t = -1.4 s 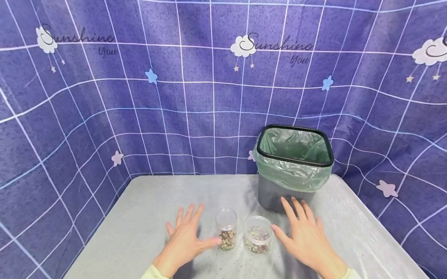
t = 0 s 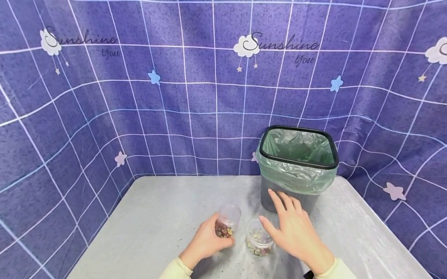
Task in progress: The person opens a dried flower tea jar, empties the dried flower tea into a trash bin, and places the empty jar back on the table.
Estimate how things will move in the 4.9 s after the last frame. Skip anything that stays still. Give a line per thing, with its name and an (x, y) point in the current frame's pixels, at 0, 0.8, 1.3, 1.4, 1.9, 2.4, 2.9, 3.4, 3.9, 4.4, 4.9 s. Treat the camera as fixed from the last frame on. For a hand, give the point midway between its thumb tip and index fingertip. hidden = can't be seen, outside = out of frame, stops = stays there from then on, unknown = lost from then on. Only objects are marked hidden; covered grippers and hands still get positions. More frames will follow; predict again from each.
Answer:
tall clear plastic jar of dried flower tea: (227, 224) (222, 192) (224, 188) (225, 187) (224, 185) (228, 189) (234, 195) stops
clear plastic screw lid: (230, 212) (228, 181) (233, 178) (234, 177) (236, 176) (244, 182) (252, 188) (252, 190) stops
left hand: (227, 229) (221, 200) (222, 194) (221, 193) (218, 191) (220, 194) (225, 200) (227, 202) (226, 204) (225, 206) (224, 208)
right hand: (260, 204) (249, 179) (243, 175) (244, 175) (243, 173) (239, 176) (242, 181) (243, 182) (240, 182) (239, 183) (239, 186)

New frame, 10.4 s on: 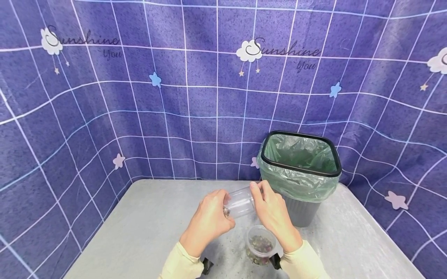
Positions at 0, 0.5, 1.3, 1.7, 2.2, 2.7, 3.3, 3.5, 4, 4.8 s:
right hand: (249, 190) (245, 190) (240, 191) (240, 192) (239, 194) (240, 196) (240, 197) (240, 197) (241, 190) (244, 193)

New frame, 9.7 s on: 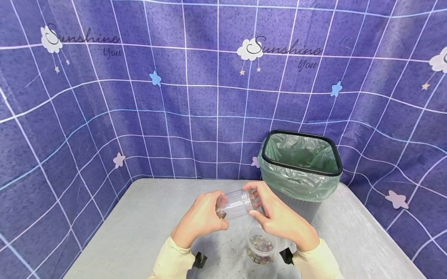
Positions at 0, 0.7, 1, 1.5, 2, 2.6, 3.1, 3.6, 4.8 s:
right hand: (243, 201) (243, 198) (241, 192) (243, 191) (244, 193) (243, 194) stops

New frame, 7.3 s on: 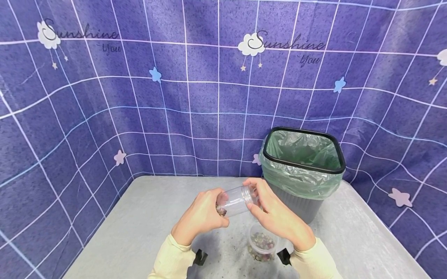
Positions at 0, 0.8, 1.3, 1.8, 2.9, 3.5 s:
right hand: (242, 194) (242, 194) (242, 186) (247, 185) (244, 190) (243, 189)

